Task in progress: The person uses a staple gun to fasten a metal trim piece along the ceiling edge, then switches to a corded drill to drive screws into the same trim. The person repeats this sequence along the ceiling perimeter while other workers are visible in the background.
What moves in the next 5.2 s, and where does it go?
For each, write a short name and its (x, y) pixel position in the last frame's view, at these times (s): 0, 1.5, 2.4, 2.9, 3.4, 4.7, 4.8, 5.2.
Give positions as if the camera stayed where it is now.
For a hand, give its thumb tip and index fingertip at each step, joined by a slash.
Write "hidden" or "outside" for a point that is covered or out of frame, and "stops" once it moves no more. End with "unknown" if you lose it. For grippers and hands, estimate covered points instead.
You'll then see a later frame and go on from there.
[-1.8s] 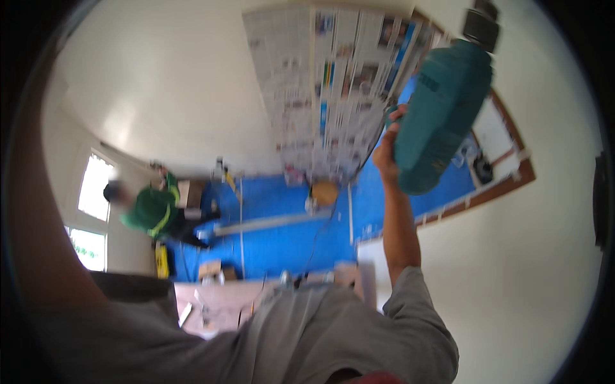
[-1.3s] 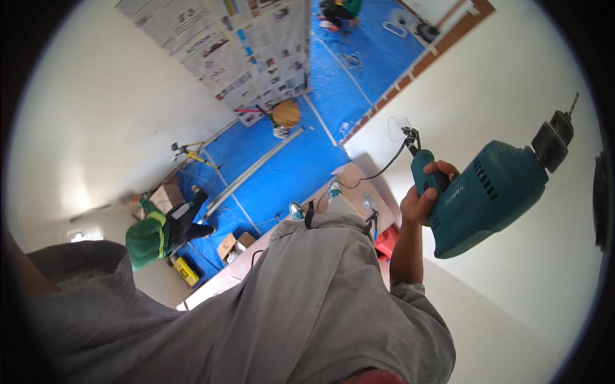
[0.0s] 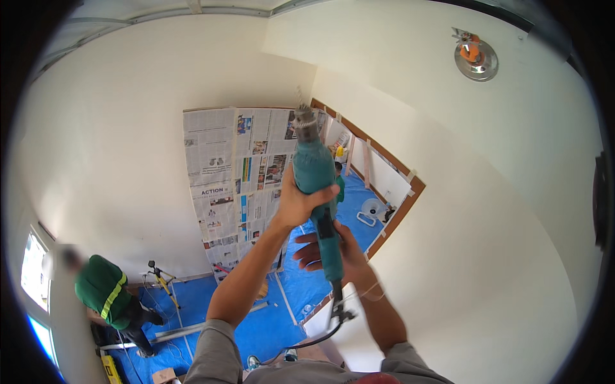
teal corded drill: (317, 182) (366, 66) (353, 52) (365, 34) (364, 34) (350, 39) stops
left hand: (339, 190)/(328, 163) (375, 21)/(355, 15) (371, 13)/(355, 16) (372, 15)/(366, 32) (378, 16)/(363, 33) (364, 18)/(347, 24) stops
right hand: (339, 224)/(304, 234) (379, 83)/(385, 57) (370, 73)/(371, 68) (368, 90)/(366, 74) (361, 88)/(362, 68) (354, 87)/(349, 63) stops

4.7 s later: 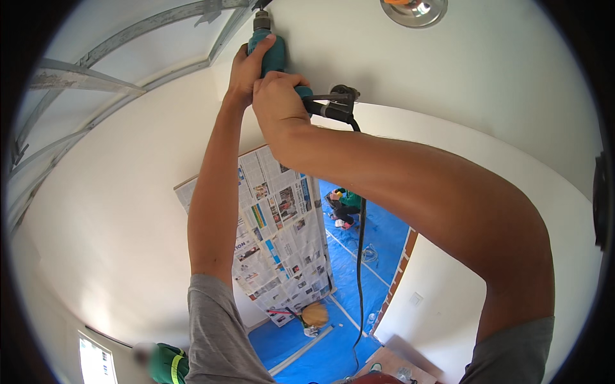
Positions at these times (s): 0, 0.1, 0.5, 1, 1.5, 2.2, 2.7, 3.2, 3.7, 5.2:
teal corded drill: (272, 63) (272, 62) (272, 62) (269, 63) (269, 62) (268, 62) (268, 60) (268, 62) (268, 53) (357, 371)
left hand: (272, 36)/(266, 49) (272, 36)/(266, 48) (269, 37)/(266, 49) (266, 36)/(264, 48) (266, 36)/(265, 49) (264, 35)/(264, 47) (263, 34)/(264, 47) (262, 34)/(264, 48) (267, 36)/(267, 47) (366, 363)/(353, 357)
right hand: (298, 109)/(283, 88) (300, 111)/(283, 91) (297, 111)/(281, 90) (290, 106)/(279, 89) (287, 106)/(279, 89) (286, 110)/(276, 93) (287, 111)/(276, 95) (285, 105)/(275, 88) (287, 98)/(278, 80) outside/(372, 377)

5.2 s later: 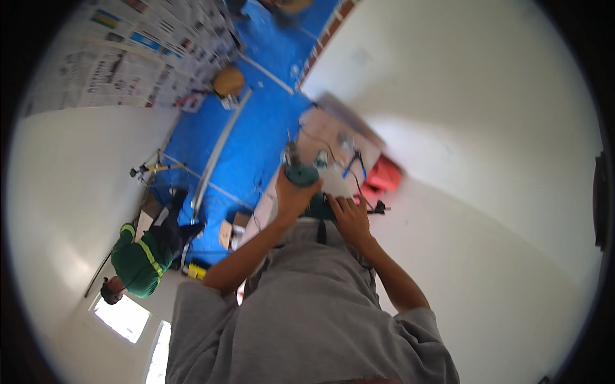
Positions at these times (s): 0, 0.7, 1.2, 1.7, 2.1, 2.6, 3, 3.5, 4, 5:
teal corded drill: (309, 190) (298, 191) (309, 184) (318, 162) (317, 152) (321, 147) (321, 147) (321, 147) hidden hidden
black rivet gun with blue handles: (357, 160) (357, 160) (357, 160) (357, 160) (356, 156) (369, 168) (375, 185) (335, 203) (254, 268) hidden
left hand: (320, 182)/(298, 170) (300, 174)/(288, 166) (307, 163)/(297, 157) (322, 150)/(310, 143) (322, 140)/(318, 133) (312, 163)/(310, 147) (303, 249)/(294, 239) (273, 248)/(259, 239) (246, 241)/(227, 196) unknown
right hand: (335, 217)/(329, 194) (314, 218)/(317, 198) (359, 231)/(369, 224) (356, 178)/(357, 179) (345, 160)/(351, 161) (368, 171)/(371, 172) (377, 190)/(379, 184) (351, 211)/(350, 193) (278, 336)/(247, 301) unknown

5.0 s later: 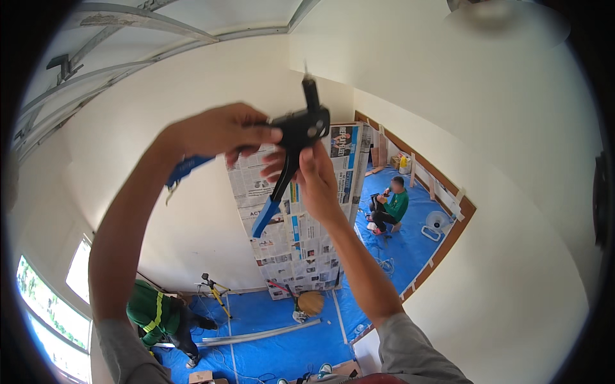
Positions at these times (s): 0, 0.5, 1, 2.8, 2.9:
black rivet gun with blue handles: (288, 139) (298, 29) (303, 14) (332, 38) (334, 37)
left hand: (281, 133)/(259, 147) outside outside (356, 39)/(344, 4) (361, 38)/(345, 1)
right hand: (308, 144)/(286, 138) (331, 24)/(310, 30) (330, 12)/(321, 14) (341, 14)/(328, 12) (340, 13)/(328, 11)

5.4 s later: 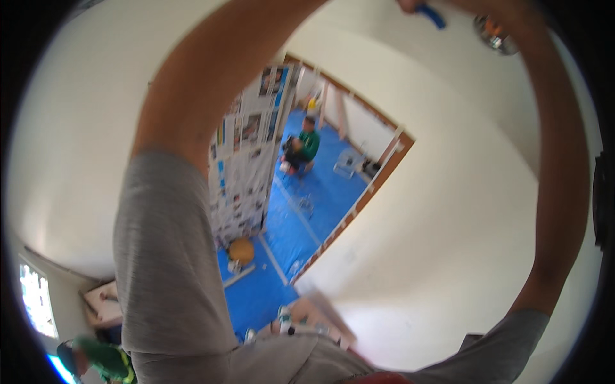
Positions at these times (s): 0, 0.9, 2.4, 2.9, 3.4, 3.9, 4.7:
black rivet gun with blue handles: (428, 12) outside outside outside outside outside outside
left hand: (413, 6)/outside (421, 5)/outside (417, 10)/outside (408, 9)/outside outside (411, 17)/outside (427, 1)/outside
right hand: (434, 14)/outside (446, 15)/outside outside (447, 23)/outside outside outside (438, 2)/outside

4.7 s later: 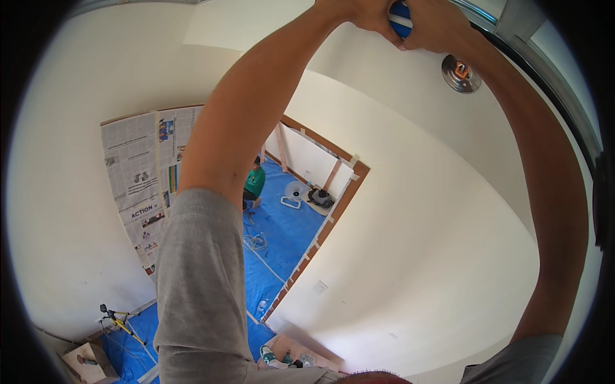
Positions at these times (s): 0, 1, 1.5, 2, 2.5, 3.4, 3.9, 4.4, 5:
black rivet gun with blue handles: (394, 17) (371, 12) (386, 27) (386, 16) (170, 125) (272, 318) (259, 315) (244, 340) outside
left hand: (396, 42)/(401, 4) (368, 69)/outside (376, 55)/outside (385, 29)/(373, 8) (229, 135)/(228, 105) (264, 358)/(244, 342) (256, 327)/(272, 334) (248, 353)/(269, 349) outside
right hand: (408, 44)/(421, 20) (405, 3)/(426, 6) (399, 76)/(424, 8) (401, 23)/(407, 4) (227, 140)/(224, 115) (306, 341)/(305, 340) (275, 320)/(285, 337) (267, 338)/(282, 346) outside

